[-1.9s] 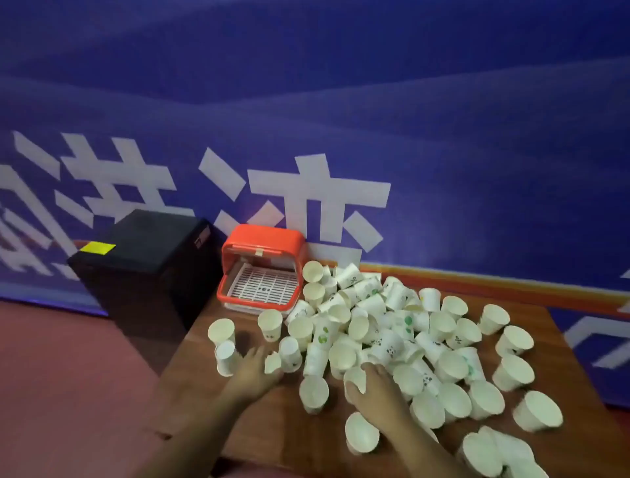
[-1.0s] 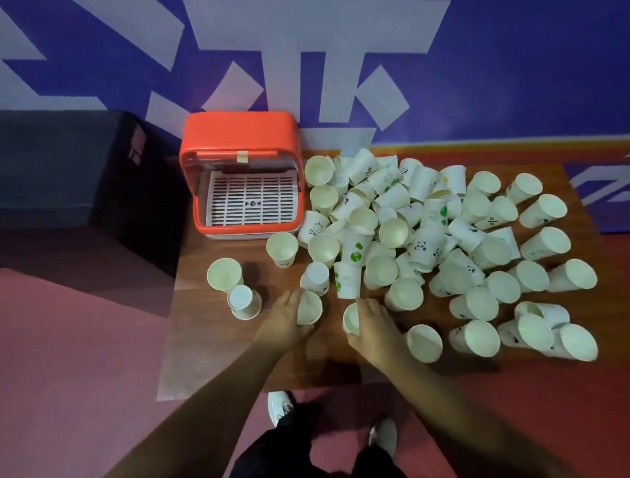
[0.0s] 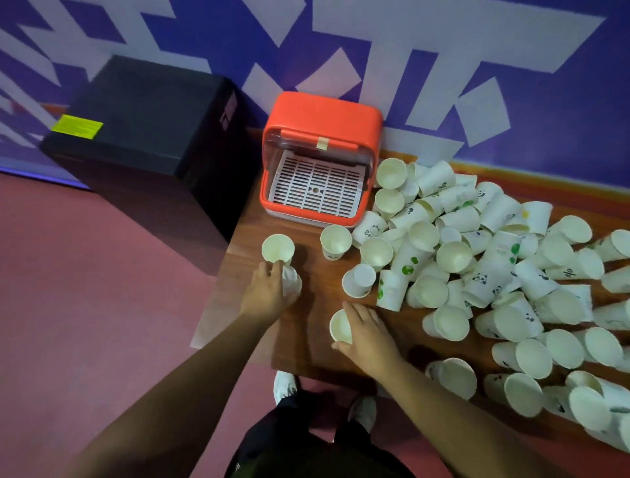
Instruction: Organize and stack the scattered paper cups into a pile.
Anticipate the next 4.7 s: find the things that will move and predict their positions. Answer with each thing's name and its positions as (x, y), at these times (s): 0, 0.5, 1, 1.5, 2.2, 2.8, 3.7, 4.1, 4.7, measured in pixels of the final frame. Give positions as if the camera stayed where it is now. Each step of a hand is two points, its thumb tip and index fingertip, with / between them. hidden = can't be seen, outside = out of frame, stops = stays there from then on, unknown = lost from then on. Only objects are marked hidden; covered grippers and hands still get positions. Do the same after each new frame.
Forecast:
stack of white paper cups: (342, 328) (342, 328) (342, 328) (342, 328) (342, 328) (342, 328) (352, 322) (344, 307) (351, 308)
paper cup with green print: (290, 283) (294, 290) (303, 277) (335, 265) (332, 284) (350, 322) hidden hidden hidden
paper cup with black drawing: (359, 280) (354, 280) (354, 284) (380, 262) (377, 302) (407, 301) (352, 317) hidden hidden
left hand: (297, 291)/(280, 266) (296, 297)/(288, 267) (292, 274)/(291, 279) (334, 277)/(327, 263) (344, 289)/(328, 264) (351, 342)/(353, 299) (351, 336)/(350, 299) (338, 320)/(339, 287) (287, 267)/(265, 228)
right hand: (330, 342)/(344, 299) (357, 283)/(367, 259) (362, 292)/(364, 264) (396, 263)/(404, 246) (380, 300)/(394, 294) (423, 292)/(415, 279) (348, 339)/(362, 297) (342, 328)/(358, 286) (312, 252)/(334, 219)

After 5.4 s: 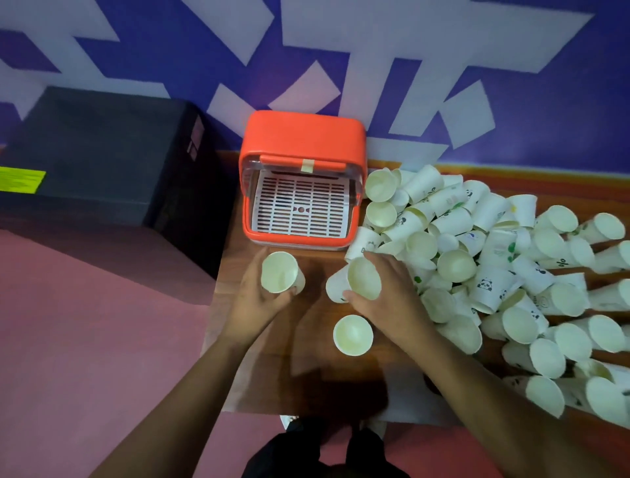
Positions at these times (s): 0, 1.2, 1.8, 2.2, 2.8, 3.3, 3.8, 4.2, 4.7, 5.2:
white paper cup: (282, 273) (372, 343) hidden hidden hidden hidden hidden hidden hidden hidden
paper cup with panda print: (494, 414) (494, 414) (503, 403) (541, 407) (563, 385) (504, 340) (462, 353) (420, 374) hidden hidden
white paper cup: (461, 335) (461, 335) (461, 335) (470, 339) (453, 302) (389, 341) (380, 350) hidden hidden hidden
left hand: (294, 293)/(277, 256) (372, 366)/(370, 317) (457, 349)/(444, 310) (485, 365)/(480, 326) (475, 332)/(468, 287) (403, 364)/(394, 317) (383, 378)/(374, 314) (363, 337)/(365, 339) (369, 323)/(364, 318) (369, 307)/(366, 292)
right hand: (345, 292)/(365, 251) (448, 378)/(475, 355) (451, 409)/(479, 383) (482, 400)/(508, 382) (496, 376)/(526, 351) (451, 336)/(479, 304) (420, 344)/(442, 304) (384, 379)/(396, 326) (412, 344)/(426, 316) (434, 323)/(434, 320)

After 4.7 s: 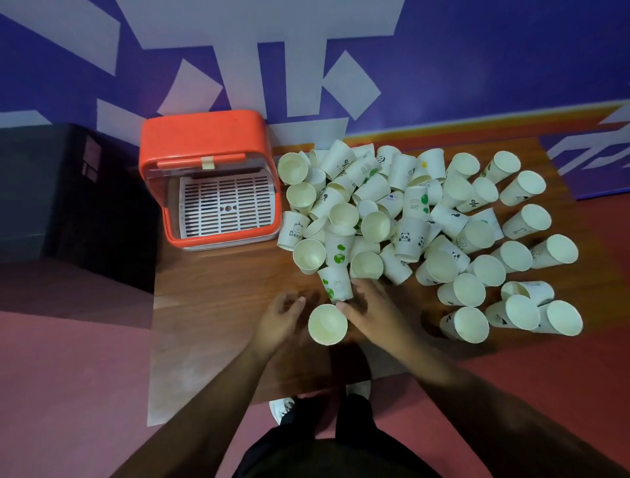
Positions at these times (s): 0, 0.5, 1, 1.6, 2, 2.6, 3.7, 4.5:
paper cup with yellow print: (309, 255) (308, 255) (298, 255) (272, 288) (279, 297) (326, 320) (323, 321) hidden
white paper cup: (366, 267) (364, 267) (364, 271) (318, 321) (321, 339) hidden hidden hidden
paper cup with green print: (336, 283) (336, 283) (336, 283) (336, 283) (336, 283) (336, 283) (336, 283) (302, 278)
left hand: (302, 298)/(300, 295) (305, 284)/(302, 271) (305, 269)/(300, 269) (282, 295)/(264, 269) (289, 306)/(270, 274) (331, 345)/(322, 301) (324, 315)/(307, 285) (317, 276)/(301, 270)
right hand: (339, 306)/(350, 278) (366, 283)/(366, 281) (366, 275)/(375, 278) (314, 347)/(318, 293) (316, 357)/(317, 312) (364, 317)/(372, 297) (352, 295)/(348, 302) (326, 260)/(328, 264)

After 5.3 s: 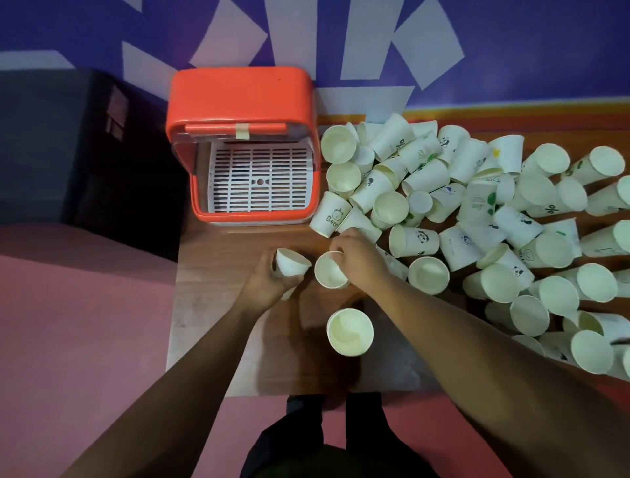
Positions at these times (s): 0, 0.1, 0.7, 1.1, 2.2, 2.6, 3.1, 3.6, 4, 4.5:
paper cup with green print: (291, 266) (287, 271) (345, 332) (354, 345) hidden hidden hidden hidden hidden hidden
paper cup with green print: (332, 269) (335, 271) (426, 313) (412, 361) (398, 311) (351, 310) (358, 324) hidden hidden hidden
paper cup with black drawing: (392, 264) (392, 264) (392, 264) (392, 264) (392, 264) (390, 350) (427, 334) (361, 321) (359, 325) hidden
paper cup with panda print: (428, 275) (428, 275) (428, 275) (428, 275) (428, 275) (428, 275) (428, 275) (428, 275) (428, 275) (409, 321)
white paper cup: hidden hidden (402, 334) (402, 334) (402, 334) (402, 334) (402, 334) (402, 334) (402, 334) (405, 278)
left hand: (302, 277)/(286, 252) (298, 274)/(280, 248) (351, 356)/(345, 292) (355, 370)/(356, 307) (410, 338)/(400, 291) (366, 334)/(349, 276) (361, 348)/(362, 298) (335, 317)/(339, 290) (349, 321)/(352, 297) (366, 282)/(370, 241)
right hand: (332, 254)/(331, 253) (337, 252)/(340, 254) (452, 304)/(449, 309) (428, 370)/(426, 367) (435, 333)/(427, 321) (401, 379)/(392, 336) (413, 354)/(443, 321) (354, 349)/(375, 300) (374, 351)/(395, 296) (403, 345)/(407, 311)

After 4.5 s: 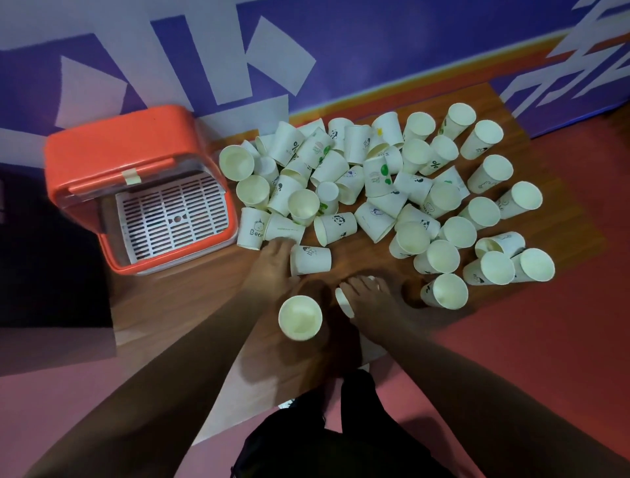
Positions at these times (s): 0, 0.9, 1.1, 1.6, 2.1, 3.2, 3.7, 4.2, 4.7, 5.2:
stack of white paper cups: (300, 318) (300, 318) (300, 318) (300, 318) (350, 303) (389, 302) (389, 302) (389, 302) (389, 302) (393, 306)
paper cup with panda print: (351, 298) (272, 308) (272, 323) hidden hidden hidden hidden hidden hidden hidden
white paper cup: (310, 260) (193, 262) (177, 281) (321, 365) (415, 339) hidden hidden hidden hidden hidden
white paper cup: (445, 292) (445, 292) (445, 292) (445, 292) (438, 289) (396, 300) hidden hidden hidden hidden
paper cup with panda print: (438, 257) (438, 257) (438, 257) (438, 257) (438, 257) (438, 257) (438, 262) (420, 261) (386, 296) (385, 298)
paper cup with panda print: (336, 228) (336, 228) (336, 228) (336, 228) (336, 228) (336, 228) (336, 228) (345, 232) (347, 247) (391, 271)
left hand: (301, 278)/(293, 240) (242, 270)/(220, 256) (235, 273)/(221, 248) (326, 338)/(306, 286) (375, 325)/(341, 278) (365, 279)/(352, 280) (342, 243)/(331, 238) (339, 238)/(342, 240) (348, 243)/(336, 260) (397, 289)/(391, 295)
right hand: (353, 321)/(347, 290) (291, 323)/(309, 279) (285, 336)/(297, 290) (386, 309)/(402, 277) (433, 302)/(453, 268) (415, 289)/(422, 258) (455, 286)/(454, 290) (438, 274)/(455, 274) (396, 321)/(400, 270) (394, 337)/(410, 266)

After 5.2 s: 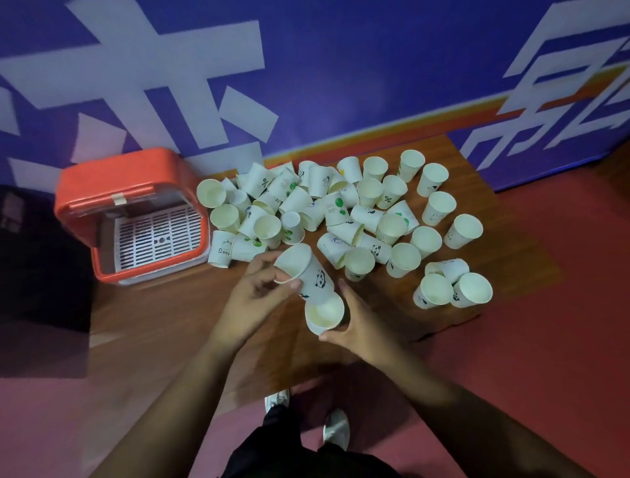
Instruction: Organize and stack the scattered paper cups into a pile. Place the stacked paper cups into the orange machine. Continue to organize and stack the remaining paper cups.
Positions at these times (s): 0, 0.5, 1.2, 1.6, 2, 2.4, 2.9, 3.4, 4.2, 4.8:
stack of white paper cups: (324, 313) (325, 318) (300, 299) (123, 255) (82, 235) (115, 231) (118, 225) (115, 220) (118, 225) (118, 225)
paper cup with panda print: (305, 273) (324, 295) hidden hidden hidden hidden hidden hidden hidden hidden
left hand: (300, 284)/(298, 290) (328, 318)/(319, 310) (293, 295)/(293, 280) (93, 256)/(113, 241) (92, 255)/(73, 225) (113, 250)/(103, 225) (114, 240)/(105, 222) (110, 230)/(104, 216) (199, 245)/(200, 244) (251, 253)/(250, 253)
right hand: (317, 338)/(340, 279) (324, 337)/(329, 296) (304, 293)/(304, 285) (115, 258)/(135, 241) (75, 245)/(91, 225) (114, 249)/(122, 226) (120, 238)/(130, 223) (127, 232)/(129, 222) (255, 244)/(261, 235) (260, 256)/(262, 253)

